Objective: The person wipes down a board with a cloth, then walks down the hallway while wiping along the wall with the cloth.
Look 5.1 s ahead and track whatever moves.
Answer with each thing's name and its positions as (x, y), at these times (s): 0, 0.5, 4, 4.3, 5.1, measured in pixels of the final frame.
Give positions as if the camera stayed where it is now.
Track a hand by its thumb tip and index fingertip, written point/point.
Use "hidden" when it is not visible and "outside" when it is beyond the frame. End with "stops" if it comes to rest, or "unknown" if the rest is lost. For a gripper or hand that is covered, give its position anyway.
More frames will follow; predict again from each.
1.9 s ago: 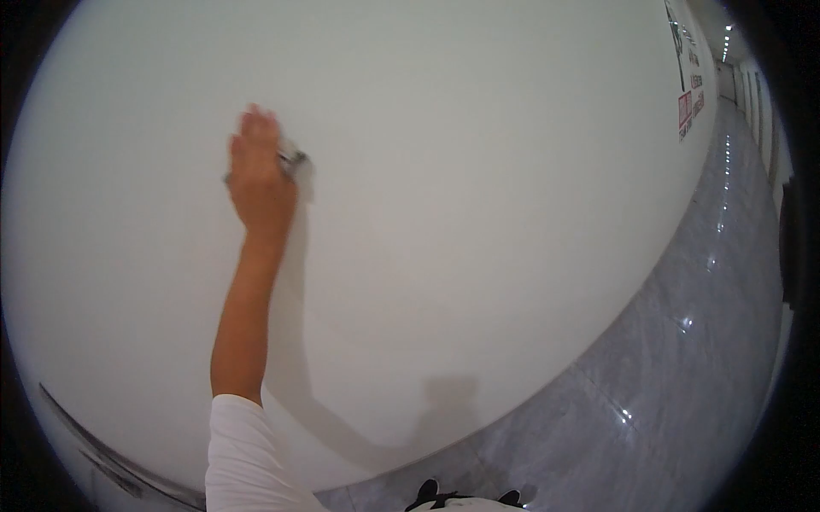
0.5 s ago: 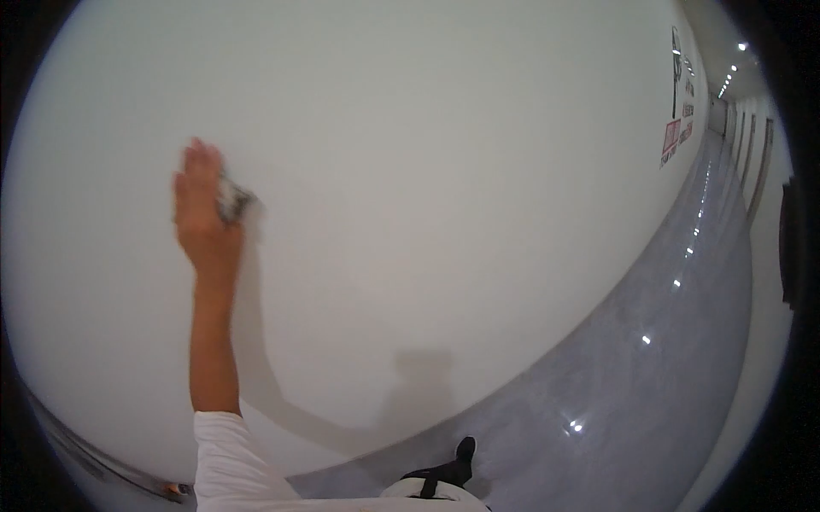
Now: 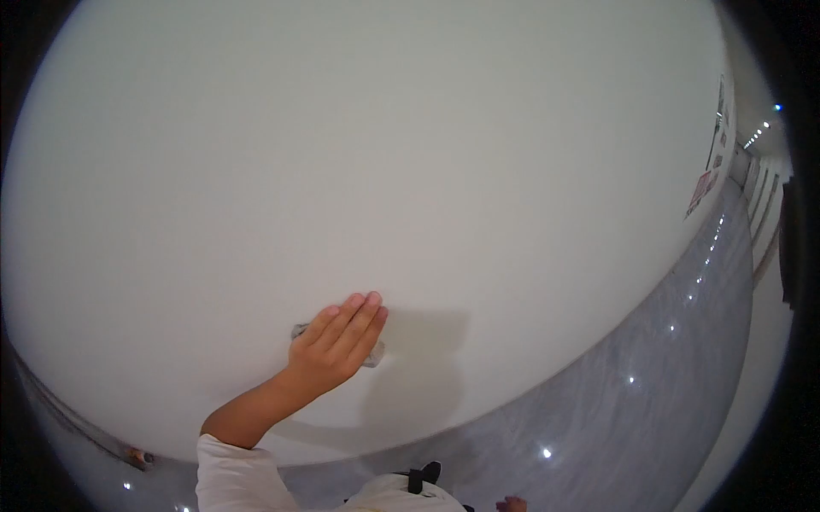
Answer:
small crumpled gray cloth: (370, 353) (166, 169) hidden (460, 237) outside
left hand: (365, 320)/(376, 307) (155, 170)/(162, 94) unknown

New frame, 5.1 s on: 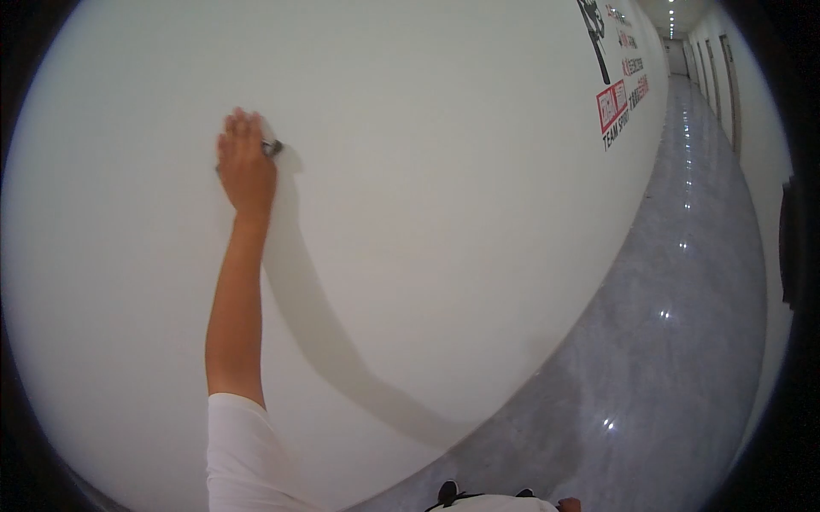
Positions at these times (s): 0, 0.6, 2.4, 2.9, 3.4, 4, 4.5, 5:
small crumpled gray cloth: (268, 148) (378, 235) (301, 107) (288, 137) (278, 167) (395, 110) (435, 76) (467, 52)
left hand: (251, 143)/(252, 113) (368, 222)/(380, 201) (297, 106)/(282, 83) unknown
right hand: (557, 502)/(553, 507) (571, 502)/(569, 507) (629, 371)/(628, 376) unknown

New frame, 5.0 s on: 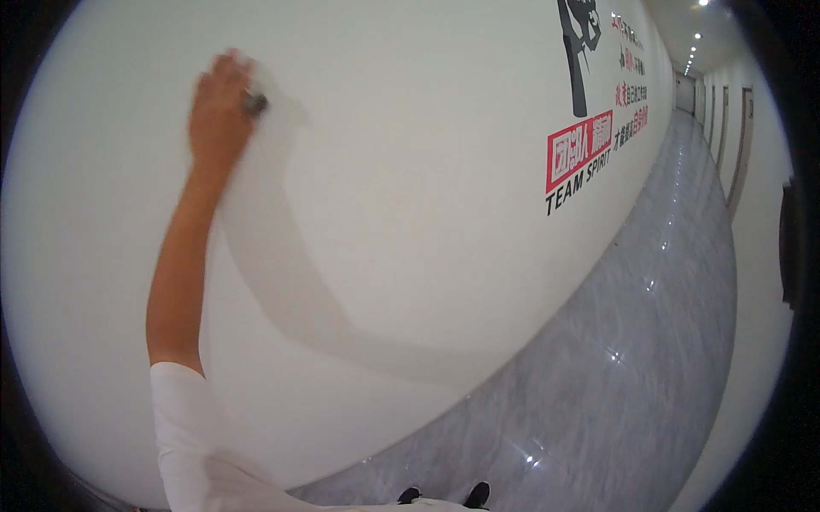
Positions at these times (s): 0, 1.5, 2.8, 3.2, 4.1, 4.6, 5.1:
small crumpled gray cloth: (254, 102) (474, 242) (537, 155) (541, 201) (536, 204) (574, 289) (549, 243)
left hand: (236, 95)/(248, 57) (469, 233)/(479, 217) (538, 149)/(543, 134) (532, 195)/(536, 181) (526, 199)/(522, 186) (568, 289)/(553, 272) (553, 361)/(538, 353)
right hand: outside (567, 460)/(564, 462) (632, 334)/(629, 340) (640, 348)/(638, 356) (632, 354)/(631, 359) (586, 286)/(576, 294) (561, 261)/(552, 256)

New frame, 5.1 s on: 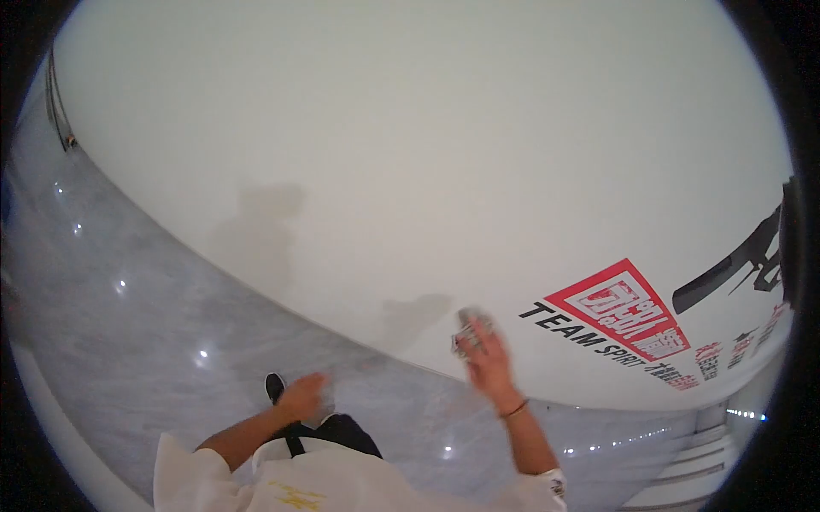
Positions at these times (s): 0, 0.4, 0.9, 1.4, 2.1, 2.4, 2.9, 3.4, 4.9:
small crumpled gray cloth: (470, 333) (537, 251) (455, 220) (405, 301) (360, 280) (260, 143) (275, 208) (332, 302) (271, 276)
left hand: (334, 397)/(338, 375) (210, 436)/(208, 434) (331, 480)/(332, 479) (324, 483)/(326, 483) (297, 487)/(301, 487) (280, 483)/(282, 485) (301, 476)/(302, 478) (251, 418)/(253, 417) (185, 408)/(169, 382)
right hand: (450, 361)/(450, 345) (544, 260)/(549, 236) (466, 269)/(451, 251) (421, 309)/(409, 306) (367, 291)/(352, 279) (268, 150)/(246, 128) (290, 216)/(269, 206) (340, 309)/(329, 303) (278, 284)/(271, 277)

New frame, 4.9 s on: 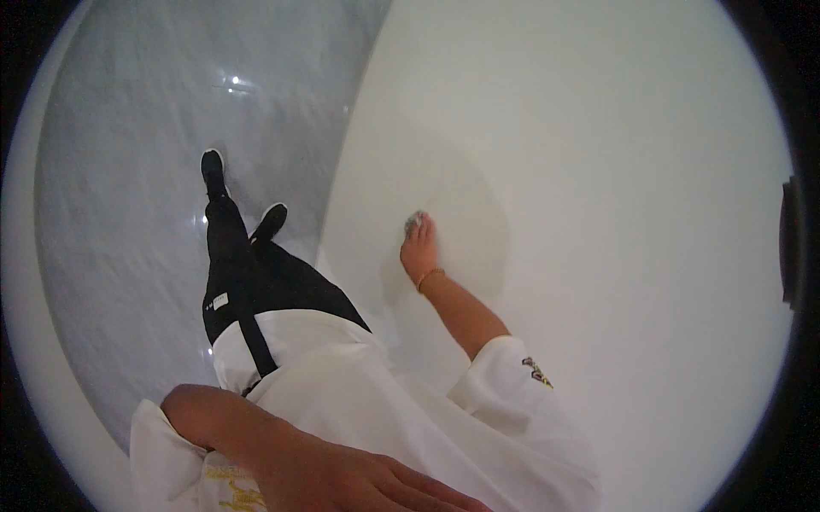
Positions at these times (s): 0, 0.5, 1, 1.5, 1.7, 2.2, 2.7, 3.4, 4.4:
small crumpled gray cloth: (415, 224) (429, 220) (448, 219) (587, 155) (498, 350) (706, 237) (589, 388) (693, 15) (609, 374)
right hand: (408, 239)/(412, 223) (417, 243)/(424, 223) (440, 236)/(445, 214) (582, 170)/(589, 148) (494, 359)/(493, 343) (699, 258)/(701, 234) (588, 400)/(585, 387) (692, 17)/(689, 10) (610, 387)/(605, 378)

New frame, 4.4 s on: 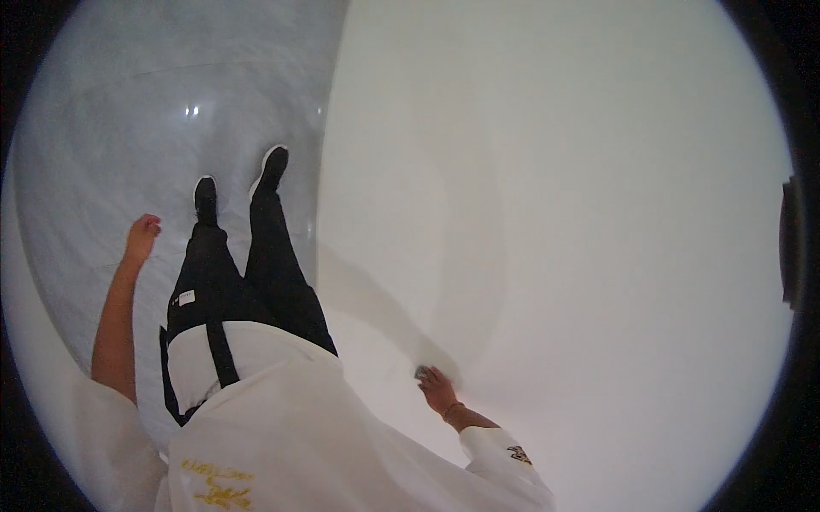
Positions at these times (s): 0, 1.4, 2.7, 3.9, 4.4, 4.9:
small crumpled gray cloth: (422, 372) hidden (458, 1) outside outside outside
left hand: (153, 223)/(156, 220) (132, 183)/(137, 194) (157, 120)/(164, 124) unknown
right hand: (419, 383)/(418, 374) (441, 344)/(436, 331) (455, 11)/outside outside outside outside

